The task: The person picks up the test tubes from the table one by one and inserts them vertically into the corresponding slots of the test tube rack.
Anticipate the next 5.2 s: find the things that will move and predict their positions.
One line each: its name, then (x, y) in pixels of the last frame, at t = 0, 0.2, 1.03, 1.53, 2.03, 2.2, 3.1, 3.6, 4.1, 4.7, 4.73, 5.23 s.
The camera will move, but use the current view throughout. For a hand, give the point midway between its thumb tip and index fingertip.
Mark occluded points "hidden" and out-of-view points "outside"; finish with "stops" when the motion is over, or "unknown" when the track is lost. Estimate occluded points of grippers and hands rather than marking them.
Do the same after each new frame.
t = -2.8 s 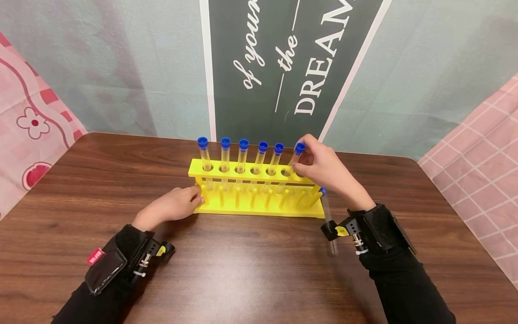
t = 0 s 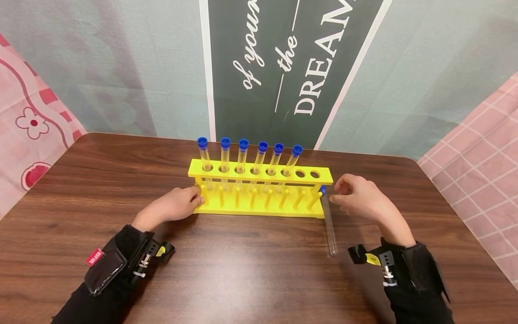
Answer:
clear test tube with blue cap: (329, 221) (329, 221) (328, 222) (328, 221) (329, 222) (329, 222) (332, 221) (334, 218) (337, 211) (339, 206) stops
right hand: (340, 196) (338, 200) (332, 205) (332, 205) (332, 205) (332, 205) (335, 205) (339, 200) (344, 195) (348, 193) stops

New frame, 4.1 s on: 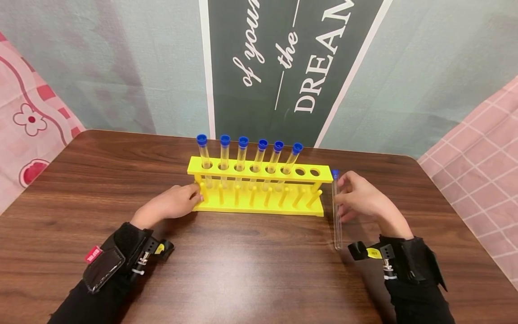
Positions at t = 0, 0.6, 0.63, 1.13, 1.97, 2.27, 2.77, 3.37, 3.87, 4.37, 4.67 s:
clear test tube with blue cap: (337, 210) (339, 204) (339, 204) (340, 202) (340, 197) (340, 195) (340, 192) (339, 192) (334, 192) (327, 189) (325, 185)
right hand: (344, 193) (348, 192) (348, 192) (350, 192) (348, 191) (349, 191) (350, 190) (348, 191) (342, 190) (336, 186) (334, 184)

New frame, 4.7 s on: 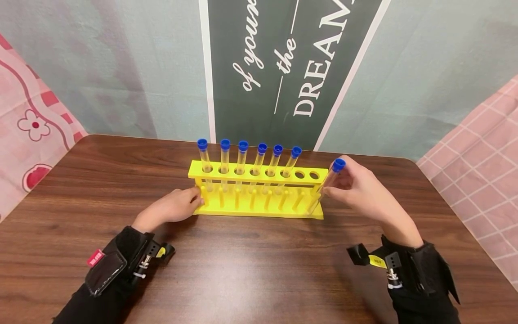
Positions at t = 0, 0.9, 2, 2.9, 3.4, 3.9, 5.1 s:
clear test tube with blue cap: (324, 187) (321, 178) (320, 159) (321, 146) (318, 144) (314, 150) (306, 165)
right hand: (333, 186) (329, 175) (330, 151) (331, 138) (328, 135) (324, 141) (316, 157)

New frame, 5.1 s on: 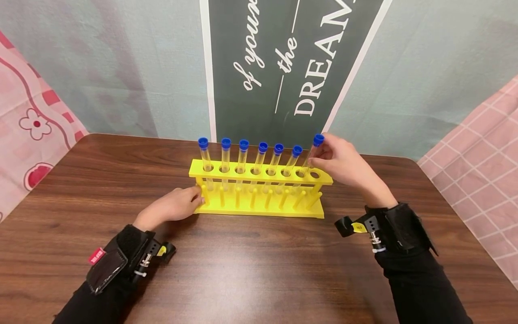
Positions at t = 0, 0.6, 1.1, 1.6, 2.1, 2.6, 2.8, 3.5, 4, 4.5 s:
right hand: (317, 156) (315, 163) (316, 163) (315, 165) (317, 167) (321, 170) (324, 170) (338, 177) (344, 181) unknown

